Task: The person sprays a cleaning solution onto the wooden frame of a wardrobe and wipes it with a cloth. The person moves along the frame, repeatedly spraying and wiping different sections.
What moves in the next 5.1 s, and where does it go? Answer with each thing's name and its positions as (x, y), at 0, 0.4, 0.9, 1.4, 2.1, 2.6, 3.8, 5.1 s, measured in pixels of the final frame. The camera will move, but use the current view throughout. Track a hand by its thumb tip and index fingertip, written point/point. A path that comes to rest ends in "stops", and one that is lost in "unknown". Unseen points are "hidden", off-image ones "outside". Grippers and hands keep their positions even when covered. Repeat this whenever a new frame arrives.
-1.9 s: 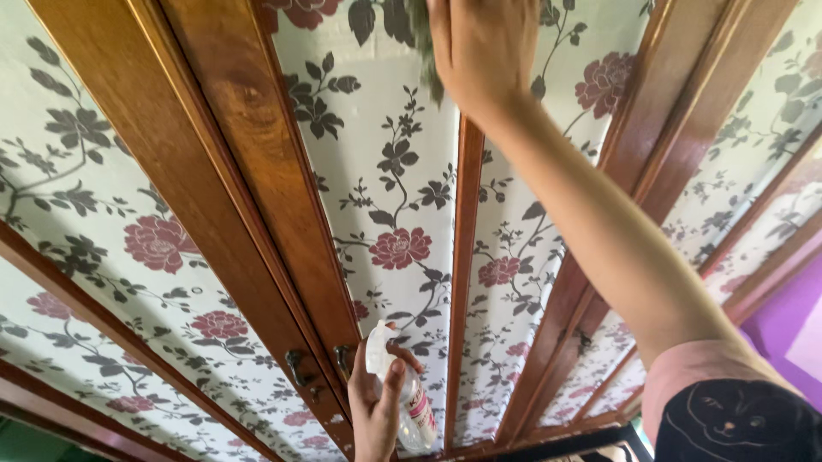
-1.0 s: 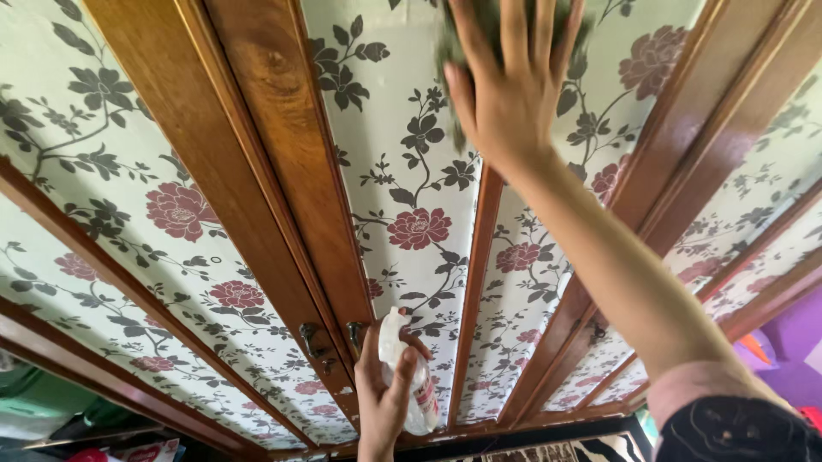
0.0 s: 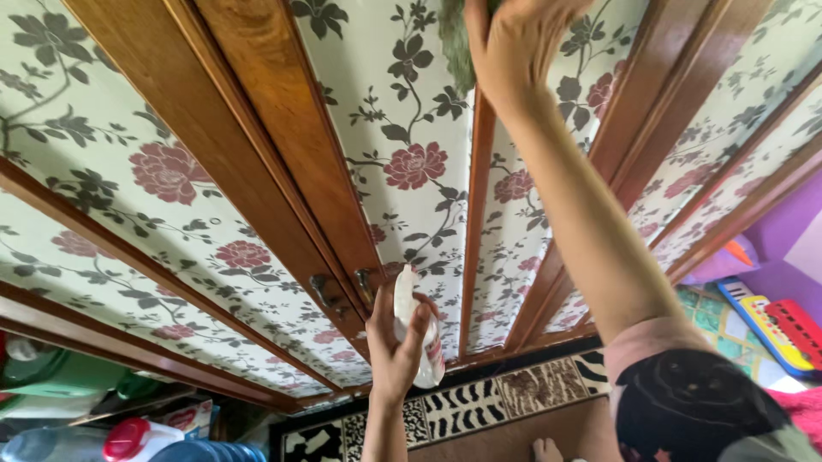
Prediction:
clear spray bottle with pink label: (420, 329) (423, 320) (474, 290) (490, 274) (464, 286) (463, 291) (464, 293) (457, 286)
gray-green cleaning cloth: (460, 36) (474, 173) (532, 158) (497, 241) (511, 209) (489, 249) (493, 265) (517, 138)
left hand: (425, 306)/(421, 285) (422, 295)/(413, 270) (478, 263)/(460, 237) (493, 246)/(477, 226) (471, 259)/(458, 247) (465, 266)/(453, 250) (468, 270)/(455, 250) (458, 264)/(442, 244)
right hand: (475, 5)/outside (463, 169)/(490, 133) (529, 145)/(550, 132) (489, 249)/(502, 237) (501, 203)/(523, 186) (472, 260)/(496, 237) (470, 275)/(495, 255) (474, 186)/(485, 179)

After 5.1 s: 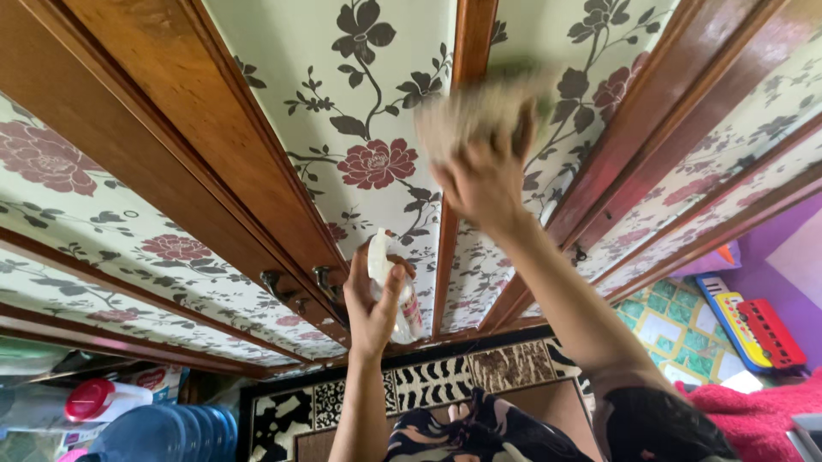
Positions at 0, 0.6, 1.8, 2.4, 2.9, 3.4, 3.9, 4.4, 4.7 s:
clear spray bottle with pink label: (398, 291) (388, 294) (398, 312) (399, 322) (386, 331) (416, 326) (469, 300) (486, 268) (463, 309)
gray-green cleaning cloth: (485, 113) (443, 254) (515, 221) (494, 216) (570, 143) (514, 230) (493, 189) (505, 251) (533, 188)
left hand: (399, 267)/(387, 240) (389, 268)/(379, 241) (398, 287)/(388, 256) (399, 294)/(393, 266) (384, 307)/(380, 275) (419, 298)/(416, 270) (468, 277)/(458, 247) (508, 238)/(496, 230) (474, 282)/(469, 263)
right hand: (433, 170)/(448, 162) (419, 287)/(424, 270) (478, 235)/(481, 237) (451, 254)/(466, 221) (503, 190)/(533, 121) (478, 254)/(485, 252) (455, 229)/(457, 212) (475, 287)/(485, 279) (474, 223)/(490, 206)

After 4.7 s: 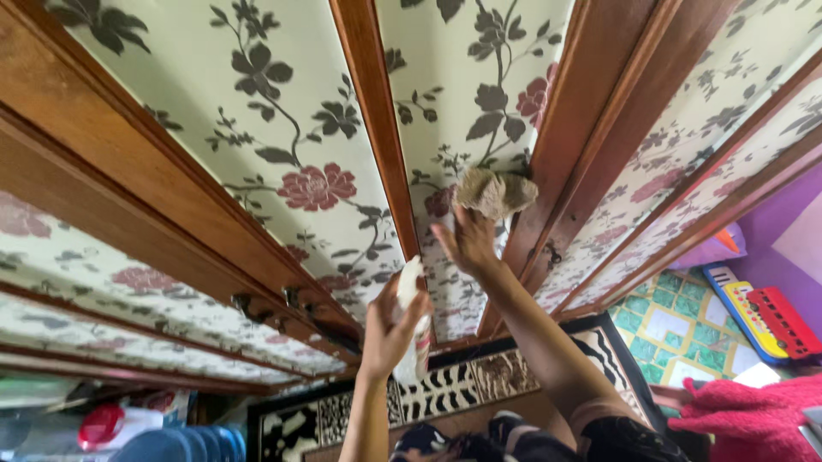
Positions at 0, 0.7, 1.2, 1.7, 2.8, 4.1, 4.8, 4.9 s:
clear spray bottle with pink label: (415, 325) (378, 331) (379, 329) (372, 331) (395, 321) (378, 323) (383, 311) (388, 306)
gray-green cleaning cloth: (495, 194) (465, 207) (456, 208) (460, 195) (490, 171) (477, 214) (481, 68) (482, 97)
left hand: (424, 296)/(422, 277) (388, 306)/(385, 277) (386, 305)/(380, 276) (378, 305)/(376, 278) (409, 301)/(403, 266) (385, 298)/(382, 270) (397, 294)/(391, 256) (403, 290)/(399, 252)
right hand: (437, 231)/(455, 213) (421, 233)/(422, 232) (403, 245)/(415, 245) (412, 231)/(426, 220) (429, 212)/(443, 194) (426, 250)/(438, 211) (405, 142)/(416, 72) (415, 161)/(426, 109)

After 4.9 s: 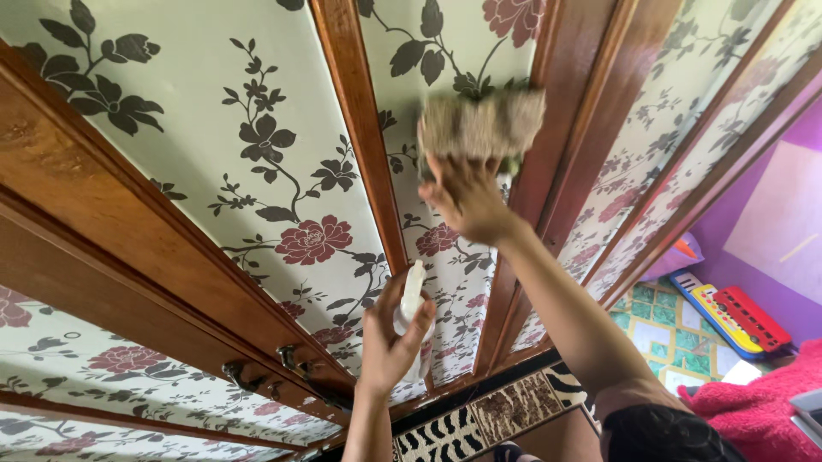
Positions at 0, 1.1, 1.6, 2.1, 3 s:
clear spray bottle with pink label: (416, 322) (382, 125) (366, 126) (367, 135) (359, 129)
gray-green cleaning cloth: (480, 128) outside outside outside outside
left hand: (430, 304)/(421, 270) (384, 47)/(390, 32) (353, 60)/(380, 33) (348, 76)/(381, 38) (337, 64)/(367, 21)
right hand: (429, 185)/(429, 144) outside unknown

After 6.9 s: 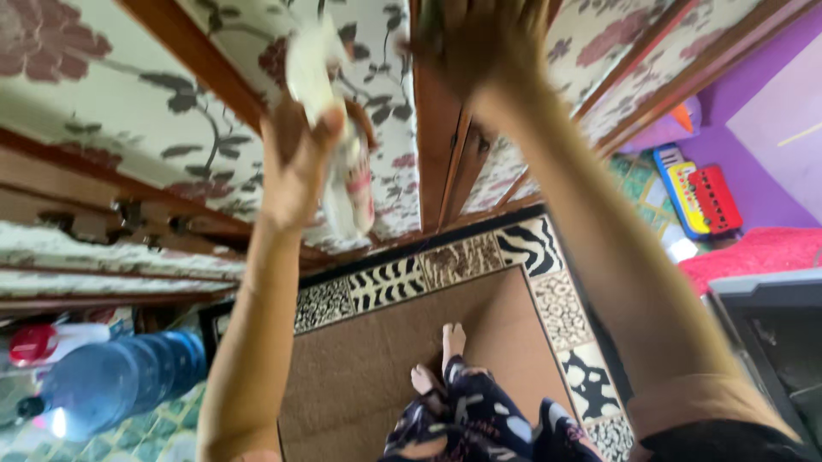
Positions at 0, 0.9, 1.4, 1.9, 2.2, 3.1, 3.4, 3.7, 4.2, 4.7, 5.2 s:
clear spray bottle with pink label: (339, 148) (408, 235) (411, 255) (398, 277) (409, 272) (439, 264) (434, 275) (427, 280) stops
gray-green cleaning cloth: hidden (466, 175) (456, 212) (459, 200) (457, 199) (455, 202) (448, 183) (443, 216) (449, 177) (446, 231) (456, 176)
left hand: (334, 115)/(348, 81) (409, 228)/(405, 204) (412, 247)/(412, 228) (402, 269)/(402, 248) (415, 263)/(415, 246) (440, 248)/(439, 239) (435, 263)/(432, 251) (427, 270)/(425, 258) stops
right hand: (405, 61)/(441, 12) (427, 193)/(438, 167) (426, 226)/(435, 205) (454, 216)/(448, 195) (454, 213)/(443, 195) (443, 206)/(466, 193) (431, 188)/(437, 183) (436, 227)/(431, 216) (434, 185)/(440, 179) (430, 245)/(433, 231) (439, 189)/(467, 177)

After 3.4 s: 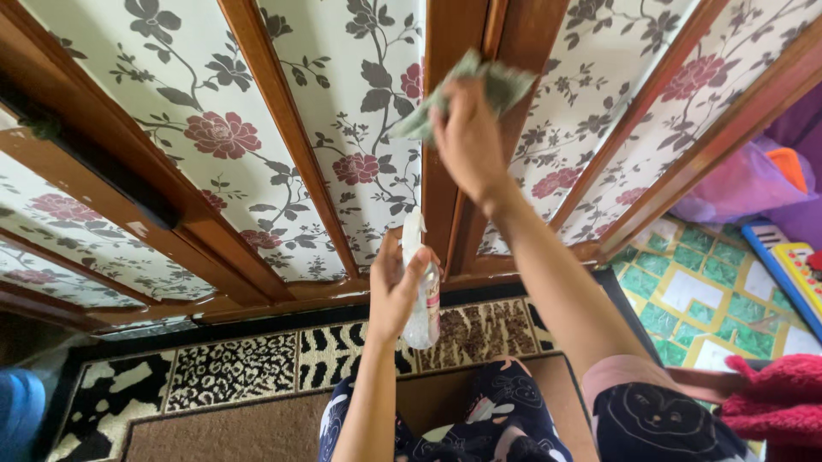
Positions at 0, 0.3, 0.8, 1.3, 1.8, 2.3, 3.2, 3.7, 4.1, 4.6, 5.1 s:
clear spray bottle with pink label: (420, 282) (402, 293) (394, 296) (393, 298) (399, 305) (406, 317) (399, 318) (404, 321) (431, 318) (441, 313) (483, 280)
gray-green cleaning cloth: (467, 95) (445, 202) (472, 64) (448, 238) (483, 87) (450, 239) (474, 118) (449, 235) (464, 55) (485, 228) outside
left hand: (424, 250)/(422, 232) (406, 267)/(405, 247) (393, 269)/(395, 249) (394, 278)/(394, 252) (401, 283)/(403, 257) (412, 295)/(413, 274) (402, 298)/(402, 275) (407, 295)/(405, 273) (436, 291)/(431, 270) (449, 286)/(443, 264) (500, 258)/(490, 232)
right hand: (431, 107)/(444, 91) (432, 221)/(426, 200) (438, 96)/(455, 54) (418, 260)/(426, 236) (446, 121)/(506, 83) (431, 251)/(456, 229) (410, 156)/(433, 120) (443, 254)/(440, 233) (480, 81)/(520, 35) (468, 245)/(487, 219) (607, 1)/outside

